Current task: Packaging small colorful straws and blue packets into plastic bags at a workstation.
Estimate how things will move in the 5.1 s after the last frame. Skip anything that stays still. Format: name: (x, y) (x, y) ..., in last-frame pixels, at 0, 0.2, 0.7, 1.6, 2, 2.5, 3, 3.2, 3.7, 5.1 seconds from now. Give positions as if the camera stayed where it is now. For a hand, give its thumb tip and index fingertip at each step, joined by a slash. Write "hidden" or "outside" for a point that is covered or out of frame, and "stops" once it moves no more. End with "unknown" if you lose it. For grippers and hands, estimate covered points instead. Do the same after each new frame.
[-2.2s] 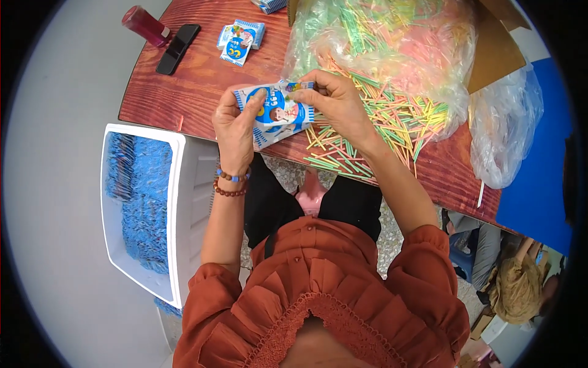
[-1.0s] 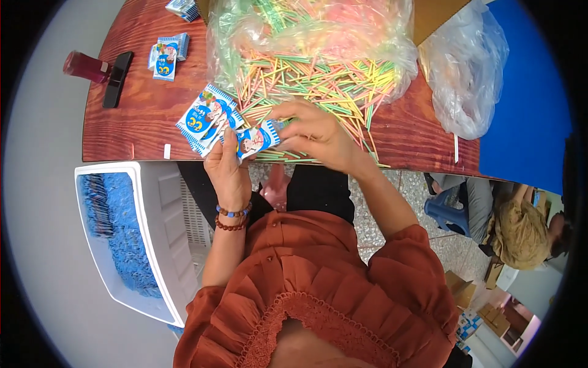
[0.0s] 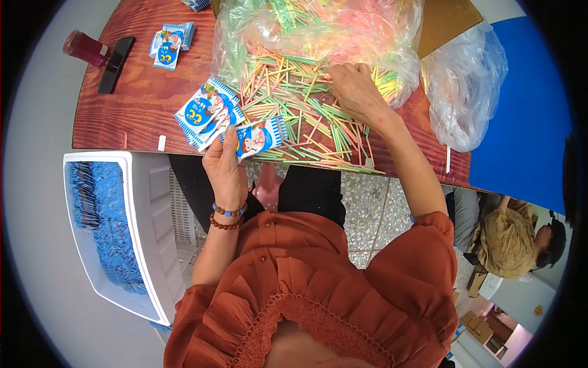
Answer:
blue and white printed packet: (259, 137) (261, 137) (265, 107) (255, 103) (257, 99) (252, 91) (226, 78) (200, 76) (150, 80) (166, 55)
small bunch of colorful straws: hidden (341, 75) (358, 47) (308, 69) (298, 71) (270, 74) hidden hidden hidden hidden
left hand: (229, 132)/(236, 125) (232, 131)/(239, 124) (235, 106)/(249, 106) (227, 98)/(244, 99) (228, 98)/(242, 91) (228, 92)/(240, 83) (200, 90)/(216, 76) (187, 90)/(198, 76) (140, 116)/(138, 108) (191, 104)/(177, 108)
right hand: (335, 85)/(330, 75) (332, 83)/(330, 69) (354, 38)/(345, 39) (310, 60)/(298, 59) (286, 66)/(267, 51) (282, 60)/(260, 47) (273, 92)/(271, 67) (226, 86)/(224, 70) (163, 70)/(168, 75) (221, 88)/(220, 74)

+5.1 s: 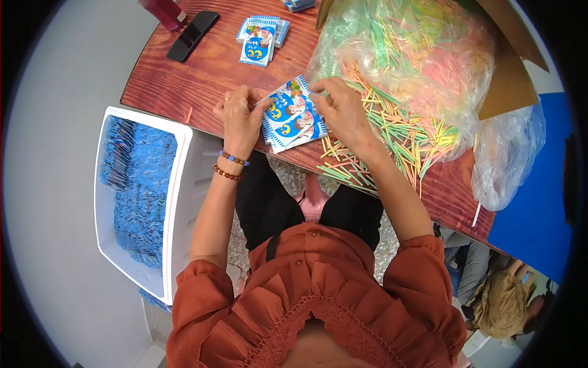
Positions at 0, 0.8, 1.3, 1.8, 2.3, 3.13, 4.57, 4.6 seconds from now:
blue and white printed packet: (286, 101) (348, 152) (356, 164) (367, 174) (344, 166) (337, 161) (355, 162) (360, 160)
left hand: (272, 102)/(257, 101) (303, 135)/(305, 125) (295, 134)/(302, 129) (298, 143)/(309, 142) (286, 143)/(298, 138) (288, 143)/(300, 139) (299, 141)/(311, 135) (302, 139)/(314, 133)
right hand: (311, 98)/(312, 84) (338, 142)/(339, 138) (354, 154)/(354, 147) (352, 178)/(350, 167) (389, 132)/(393, 114) (391, 124)/(392, 115) (408, 122)/(403, 109) (408, 119)/(403, 105)

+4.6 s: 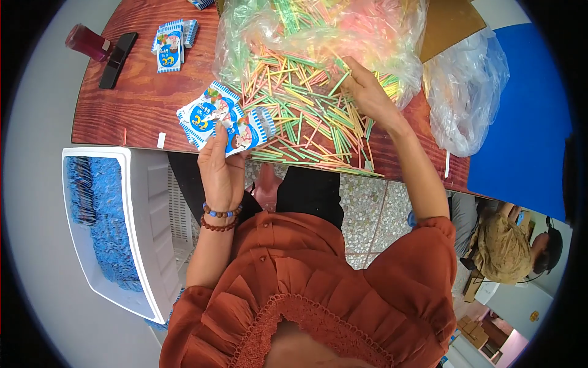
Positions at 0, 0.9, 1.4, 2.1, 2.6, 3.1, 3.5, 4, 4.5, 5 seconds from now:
blue and white printed packet: (247, 132) (271, 92) (272, 95) (276, 88) (274, 80) (256, 67) (210, 61) (180, 55) (170, 59) (170, 59)
blue and white printed packet: (208, 109) (208, 109) (208, 109) (208, 109) (208, 109) (208, 109) (208, 109) (208, 109) (201, 95) (198, 97)
small bunch of colorful straws: (341, 77) (340, 58) (342, 67) (324, 72) (304, 64) hidden hidden hidden hidden hidden
left hand: (218, 129)/(230, 119) (238, 92)/(256, 93) (241, 93)/(259, 96) (251, 85)/(265, 80) (250, 78)/(262, 72) (229, 75)/(246, 63) (185, 75)/(200, 57) (198, 109)/(182, 104) (199, 100)/(188, 99) (185, 97)/(185, 93)
right hand: (336, 78)/(328, 66) (346, 50)/(339, 43) (347, 61)/(340, 51) (308, 65)/(297, 50) (313, 39)/(288, 37) (273, 42)/(282, 15) (214, 56)/(214, 50) (185, 33)/(184, 30) (203, 77)/(203, 66) (213, 88)/(214, 84)

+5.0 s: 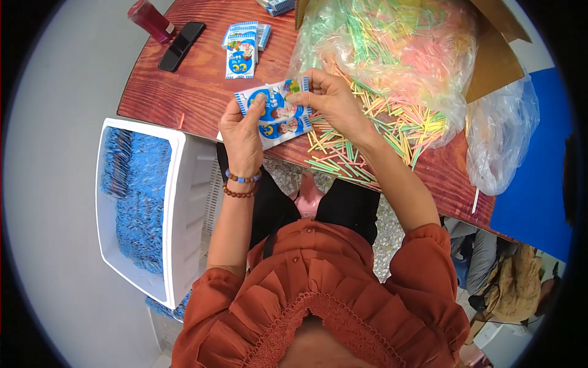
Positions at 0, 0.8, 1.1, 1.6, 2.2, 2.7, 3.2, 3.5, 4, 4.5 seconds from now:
blue and white printed packet: (273, 100) (315, 137) (321, 139) (323, 140) (327, 139) (336, 124) (330, 121) (332, 117) (332, 108) (310, 90)
small bunch of colorful straws: hidden hidden hidden (392, 146) (409, 114) (417, 106) (395, 116) (389, 106) (379, 88) (338, 69)
left hand: (260, 97)/(261, 93) (292, 126)/(298, 123) (299, 127)/(303, 122) (301, 128)/(306, 124) (305, 126)/(312, 124) (312, 113)/(323, 117) (311, 111)/(325, 114) (310, 107)/(324, 104) (307, 102)/(317, 96) (286, 91)/(300, 81)
right hand: (290, 96)/(290, 91) (393, 137)/(396, 131) (389, 164)/(408, 141) (392, 151)/(398, 144) (407, 109)/(399, 104) (417, 100)/(410, 93) (392, 108)/(379, 101) (373, 101)/(359, 82) (363, 87)/(345, 64) (327, 72)/(327, 49)

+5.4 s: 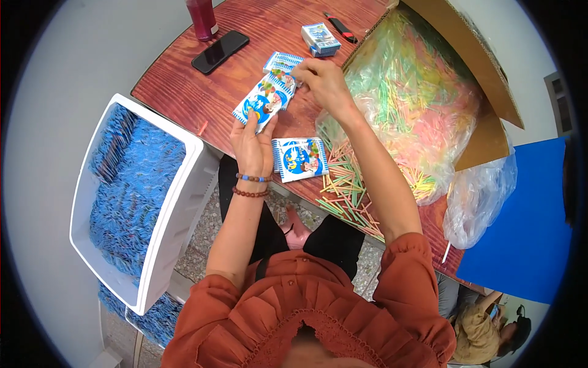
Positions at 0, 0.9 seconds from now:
blue and white printed packet: (264, 101) (279, 94)
left hand: (250, 110)/(254, 102) (288, 145)/(273, 132)
right hand: (293, 73)/(292, 76) (311, 85)/(313, 80)

